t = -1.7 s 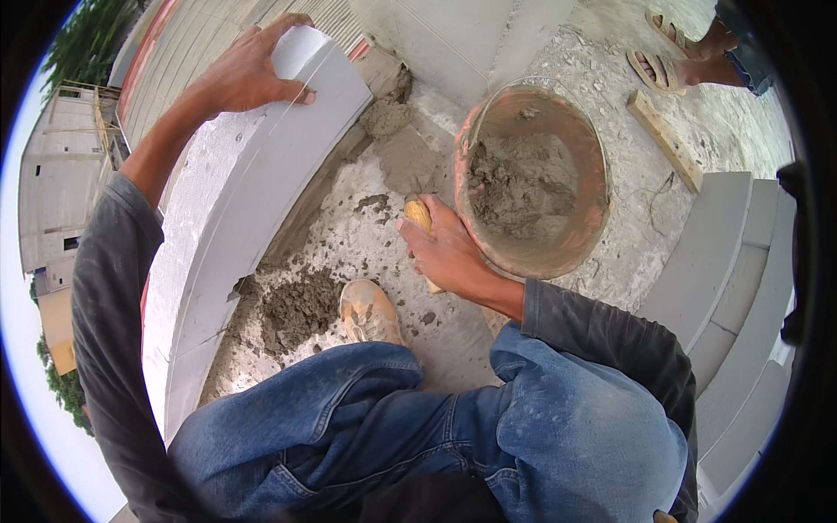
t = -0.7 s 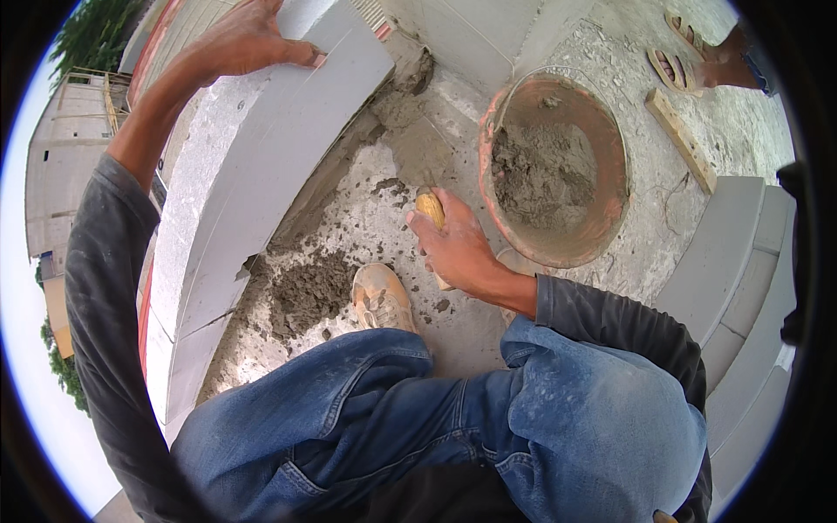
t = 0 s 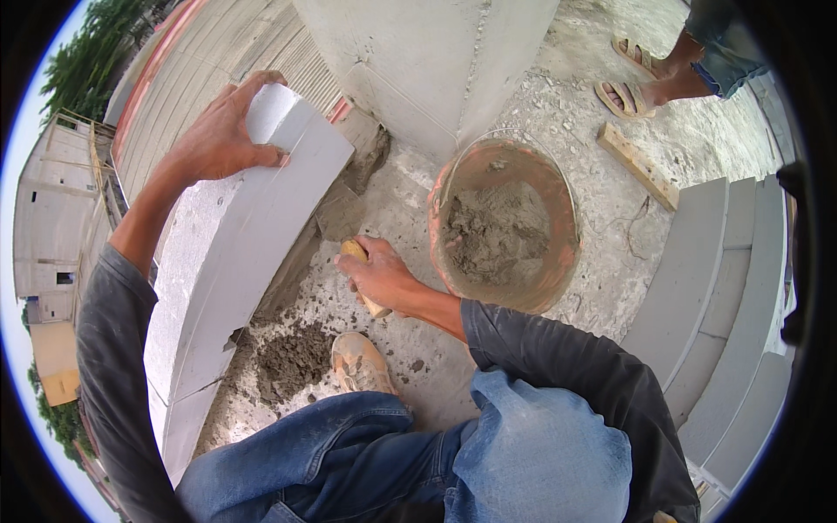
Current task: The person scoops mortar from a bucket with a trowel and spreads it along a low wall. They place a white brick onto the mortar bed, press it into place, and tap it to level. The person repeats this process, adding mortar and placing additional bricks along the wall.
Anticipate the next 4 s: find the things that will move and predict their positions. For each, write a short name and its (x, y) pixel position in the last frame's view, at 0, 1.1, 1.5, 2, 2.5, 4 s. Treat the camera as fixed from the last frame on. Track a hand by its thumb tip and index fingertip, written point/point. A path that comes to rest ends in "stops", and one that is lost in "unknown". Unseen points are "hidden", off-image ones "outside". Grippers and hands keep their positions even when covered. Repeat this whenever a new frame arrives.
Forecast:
trowel with wooden handle: (344, 229) (456, 271) (549, 248) (544, 254) (533, 254) (533, 254)
large white brick: (242, 235) (240, 230) (246, 238) (239, 231) (240, 226) (225, 244)
left hand: (276, 163)/(275, 82) (279, 157)/(279, 82) (286, 164)/(289, 89) (279, 151)/(265, 93) (260, 165)/(255, 120) (230, 212)/(219, 178)
right hand: (337, 259)/(347, 249) (508, 324)/(497, 297) (596, 318)/(599, 279) (598, 292)/(602, 254) (423, 196)/(421, 157) (230, 113)/(249, 96)

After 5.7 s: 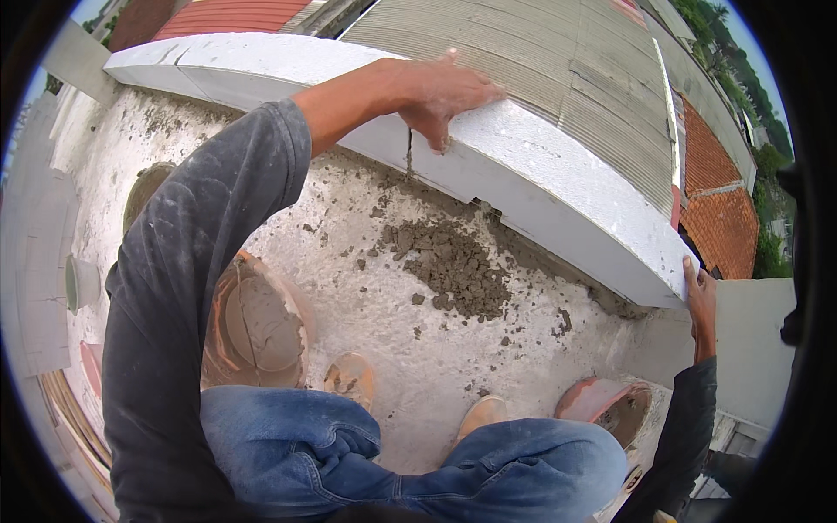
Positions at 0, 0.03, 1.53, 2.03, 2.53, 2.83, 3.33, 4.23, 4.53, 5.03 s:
large white brick: (556, 196) (559, 197) (581, 213) (575, 210) (591, 218) (593, 218) (587, 216) (582, 211) (585, 212) (592, 215)
left hand: (434, 146)/(501, 90) (432, 147)/(500, 90) (376, 137)/(436, 80) (402, 152)/(446, 79) (490, 197)/(569, 127) (484, 194)/(566, 132) (488, 193)/(567, 135) (487, 194)/(565, 138) (495, 201)/(567, 141) (526, 179)/(535, 118)
right hand: (687, 259)/(694, 274) (685, 258)/(691, 275) (669, 247)/(678, 234) (641, 370)/(656, 352) (631, 421)/(652, 406) (658, 310)/(688, 253) (650, 297)/(677, 235) (629, 299)/(624, 301) (594, 286)/(586, 293) (698, 270)/(705, 264)

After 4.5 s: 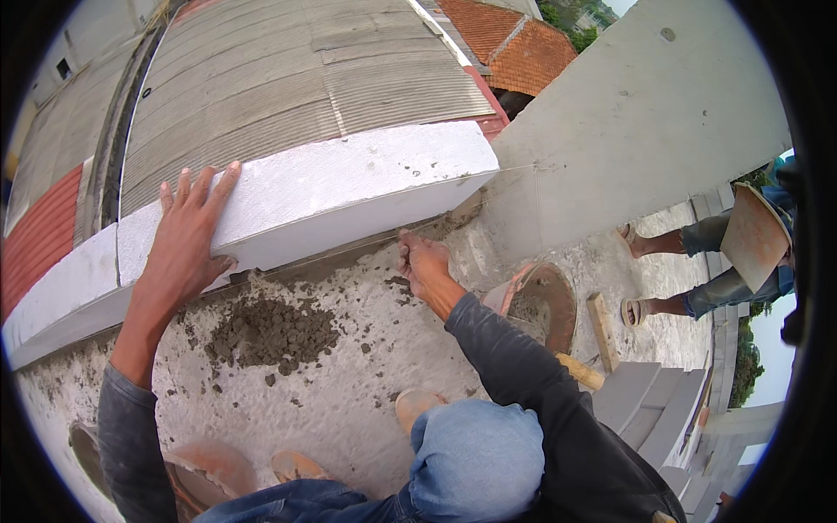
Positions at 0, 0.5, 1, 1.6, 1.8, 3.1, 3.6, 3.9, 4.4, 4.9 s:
large white brick: (314, 199) (320, 195) (321, 202) (313, 203) (308, 205) (306, 200) (287, 208) (305, 205) (305, 205) (320, 223)
left hand: (231, 271)/(236, 168) (226, 238)/(205, 175) (229, 243)/(205, 178) (232, 246)/(211, 173) (189, 298)/(180, 183) (158, 285)/(166, 203) (170, 300)/(161, 205) (166, 261)/(144, 199) (163, 312)/(136, 211) (147, 311)/(123, 237)
right hand: (404, 232)/(403, 243) (477, 132)/(487, 116) (476, 134)/(507, 112) (488, 130)/(510, 105) (491, 130)/(512, 107) (490, 127)/(512, 105) (514, 128)/(510, 113) (521, 255)/(519, 251) (505, 252)/(523, 191) (485, 198)/(466, 124)

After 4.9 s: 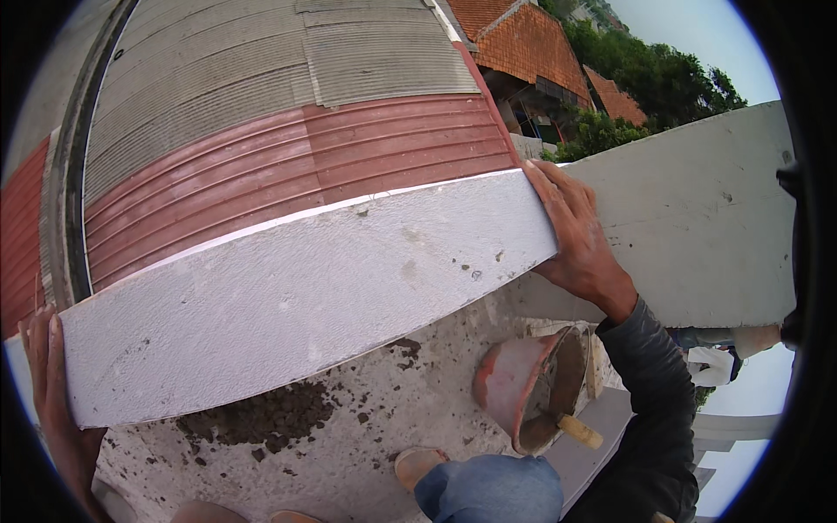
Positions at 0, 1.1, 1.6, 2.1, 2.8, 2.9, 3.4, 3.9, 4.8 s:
large white brick: (307, 298) (236, 309) (227, 309) (240, 294) (254, 276) (275, 240) stops
left hand: (105, 401)/(52, 324) (121, 420)/(79, 328) (113, 410)/(79, 332) (107, 403)/(82, 330) (126, 418)/(64, 324) (128, 430)/(51, 333) (124, 432)/(62, 347) (134, 462)/(60, 363) (63, 349)/(54, 295)

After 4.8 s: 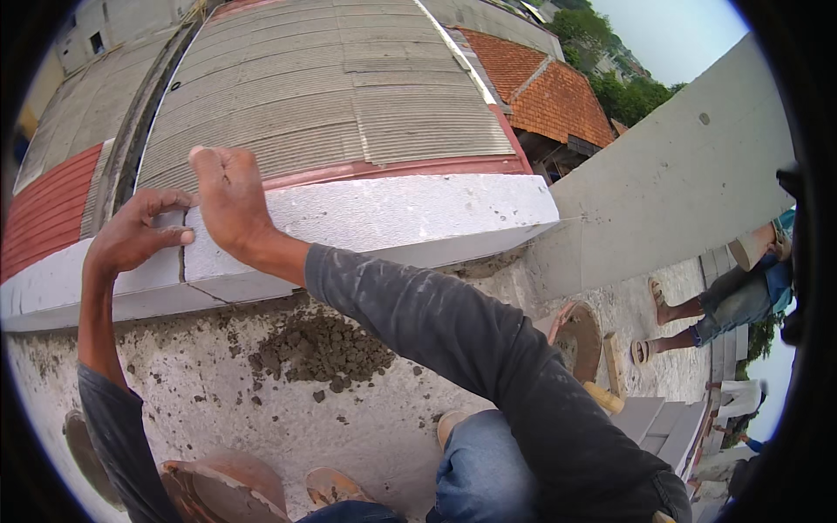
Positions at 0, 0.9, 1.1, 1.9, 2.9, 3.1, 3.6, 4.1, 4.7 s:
trowel with wooden handle: (588, 387) (552, 379) (550, 378) (566, 373) (607, 334) (580, 339) (593, 346) (571, 345) (456, 300)
orange mortar bucket with wire handle: (570, 343) (570, 343) (570, 343) (570, 343) (570, 343) (558, 355) (561, 366) (466, 389) (389, 465)
left hand: (189, 244)/(192, 208) (284, 293)/(277, 302) (368, 395)/(372, 372) (282, 400)/(261, 385) (551, 320)/(511, 296) (560, 327)/(550, 307) (552, 350)/(565, 311) (423, 384)/(441, 323) (341, 448)/(359, 411)
right hand: (199, 147)/(210, 187) (563, 387)/(576, 378) (563, 395)/(576, 381) (579, 405)/(592, 395) (620, 367)/(627, 352) (586, 371)/(591, 357) (620, 393)/(622, 369) (593, 370)/(591, 364) (492, 329)/(495, 308)

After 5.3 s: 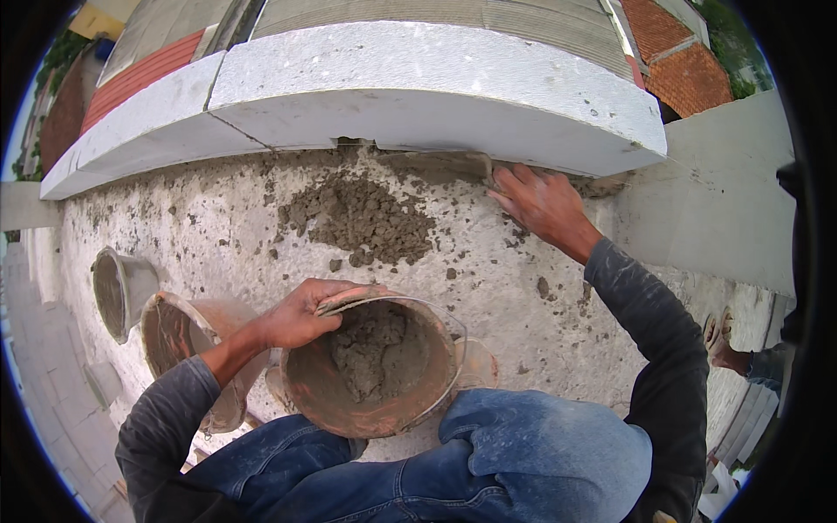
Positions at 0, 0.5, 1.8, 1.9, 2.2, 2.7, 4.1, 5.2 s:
trowel with wooden handle: (464, 167) (498, 238) (405, 319) (408, 340) (387, 242) (306, 151) (448, 216) (484, 239)
left hand: (336, 322)/(372, 295) (283, 222)/(275, 218) (304, 406)/(283, 340) (306, 426)/(291, 370) (277, 391)/(265, 363) (277, 358)/(269, 329) (338, 217)/(337, 170) (391, 159)/(376, 132)
right hand: (497, 196)/(504, 176) (512, 284)/(524, 288) (472, 384)/(476, 347) (475, 393)/(474, 357) (456, 312)/(451, 273) (351, 181)/(351, 164) (478, 271)/(488, 254) (498, 302)/(504, 287)

